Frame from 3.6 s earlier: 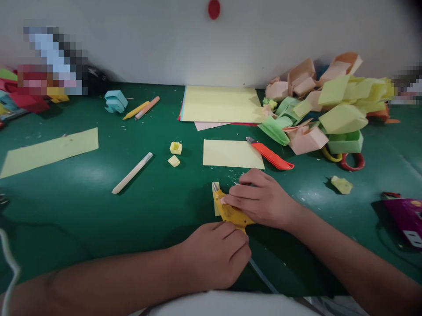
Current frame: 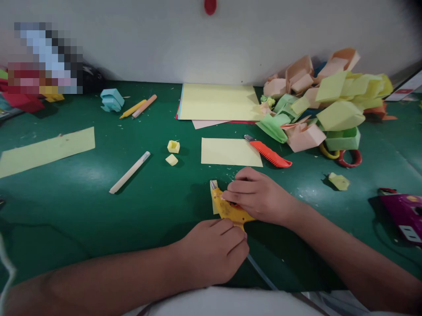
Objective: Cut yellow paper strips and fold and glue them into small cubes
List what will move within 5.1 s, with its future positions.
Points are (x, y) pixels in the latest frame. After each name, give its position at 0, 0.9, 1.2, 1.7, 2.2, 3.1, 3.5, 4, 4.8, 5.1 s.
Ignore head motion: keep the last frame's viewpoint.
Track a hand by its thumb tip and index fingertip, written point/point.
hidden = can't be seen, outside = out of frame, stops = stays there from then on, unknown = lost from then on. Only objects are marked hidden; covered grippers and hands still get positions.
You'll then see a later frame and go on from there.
crumpled pink paper scrap: (224, 197) (220, 191) (219, 192) (219, 195) (219, 194) (223, 204) (225, 207) (229, 211) (251, 190) (236, 190)
right hand: (232, 196)/(228, 204) (230, 190)/(222, 192) (228, 197)/(220, 194) (228, 198)/(222, 197) (228, 199)/(223, 196) (233, 207)/(226, 210) (236, 210)/(229, 211) (240, 211)/(230, 214) (246, 185)/(243, 185) (238, 192)/(238, 191)

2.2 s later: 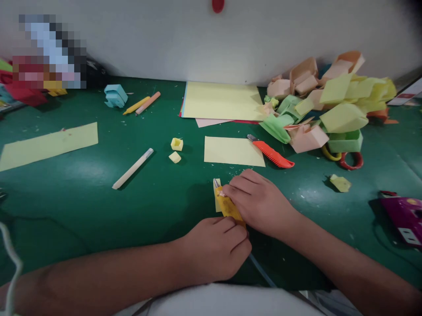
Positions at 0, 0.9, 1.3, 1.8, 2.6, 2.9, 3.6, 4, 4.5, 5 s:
crumpled pink paper scrap: (222, 192) (225, 202) (228, 205) (232, 209) (254, 188) (240, 188) (219, 200) (221, 206) (227, 212) (226, 189)
left hand: (245, 244)/(245, 243) (246, 244)/(246, 243) (246, 243)/(246, 242) (246, 245)/(246, 242) (248, 242)/(244, 242) (246, 243)/(245, 242) (244, 253)/(243, 248) stops
right hand: (230, 197)/(225, 194) (235, 205)/(228, 208) (239, 208)/(231, 209) (243, 209)/(233, 211) (250, 183)/(247, 183) (242, 190)/(242, 188) (232, 207)/(221, 205) (234, 211)/(228, 213) (241, 218)/(233, 219) (239, 196)/(230, 196)

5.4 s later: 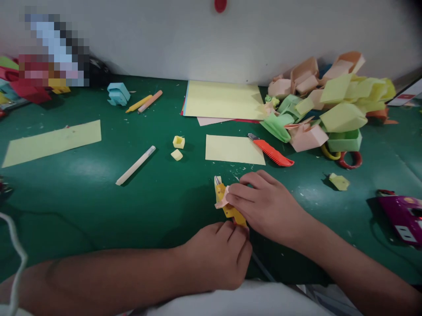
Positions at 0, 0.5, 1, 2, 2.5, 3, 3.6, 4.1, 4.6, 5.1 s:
crumpled pink paper scrap: (223, 198) (230, 208) (224, 201) (218, 207) (228, 206) (220, 198) (230, 208) (226, 197) (240, 189) (237, 202)
right hand: (236, 201)/(231, 202) (242, 208)/(237, 210) (236, 202)/(230, 203) (232, 209)/(229, 209) (242, 208)/(233, 211) (232, 200)/(227, 200) (242, 212)/(235, 214) (237, 199)/(230, 200) (250, 192)/(240, 196) (245, 202)/(235, 205)

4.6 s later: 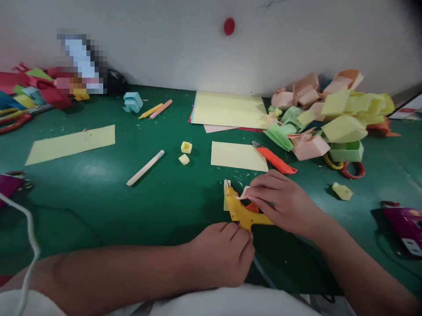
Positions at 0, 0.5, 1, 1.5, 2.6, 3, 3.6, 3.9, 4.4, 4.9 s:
crumpled pink paper scrap: (244, 193) (241, 206) (239, 185) (226, 204) (232, 216) (258, 178) (241, 190) (243, 191) (244, 188) (241, 209)
right hand: (254, 197)/(244, 200) (249, 206)/(239, 209) (250, 190)/(241, 190) (239, 205)/(234, 204) (245, 212)/(240, 217) (262, 175)/(259, 183) (242, 194)/(241, 192) (241, 193)/(243, 192) (238, 194)/(248, 196) (254, 207)/(255, 220)

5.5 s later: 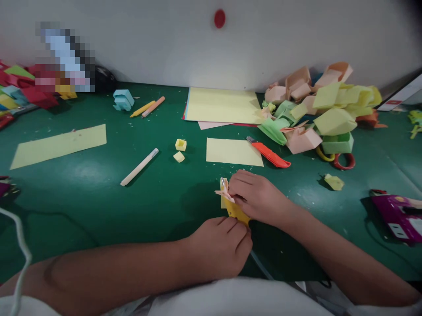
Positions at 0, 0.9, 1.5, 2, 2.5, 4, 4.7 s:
yellow hot glue gun: (237, 211) (237, 212) (246, 211) (245, 206) (253, 201) (296, 178) (272, 195)
crumpled pink paper scrap: (226, 191) (227, 200) (279, 163) (271, 177) stops
small yellow paper strip: (224, 197) (224, 197) (224, 197) (224, 197) hidden (229, 183) (225, 184)
left hand: (247, 243)/(250, 234) (247, 245)/(249, 238) (246, 241)/(249, 234) (247, 239)/(254, 228) (235, 220)/(254, 202) (225, 190)/(230, 188) (220, 186)/(218, 170)
right hand: (237, 191)/(235, 203) (237, 196)/(235, 209) (278, 168)/(280, 165) (266, 219)/(244, 198) (274, 212)/(257, 194) (294, 195)/(275, 192) (258, 198)/(256, 200)

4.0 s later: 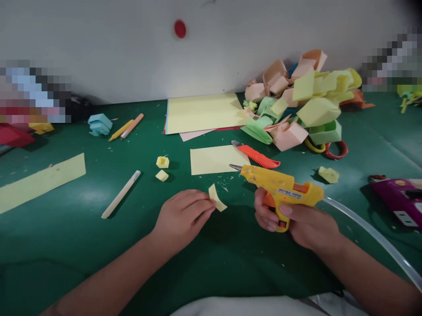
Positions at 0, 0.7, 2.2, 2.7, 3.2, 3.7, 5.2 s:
yellow hot glue gun: (280, 189) (261, 207) (247, 212) (247, 216) (251, 224) (254, 228) (346, 193)
left hand: (212, 208)/(217, 206) (210, 202)/(205, 184) (209, 204)/(207, 186) (208, 202)/(206, 186) stops
right hand: (280, 210)/(262, 206) (247, 214)/(247, 214) (233, 209)/(247, 219) (234, 214)/(250, 224) (236, 222)/(254, 231) (240, 228)/(255, 232) (322, 207)/(318, 199)

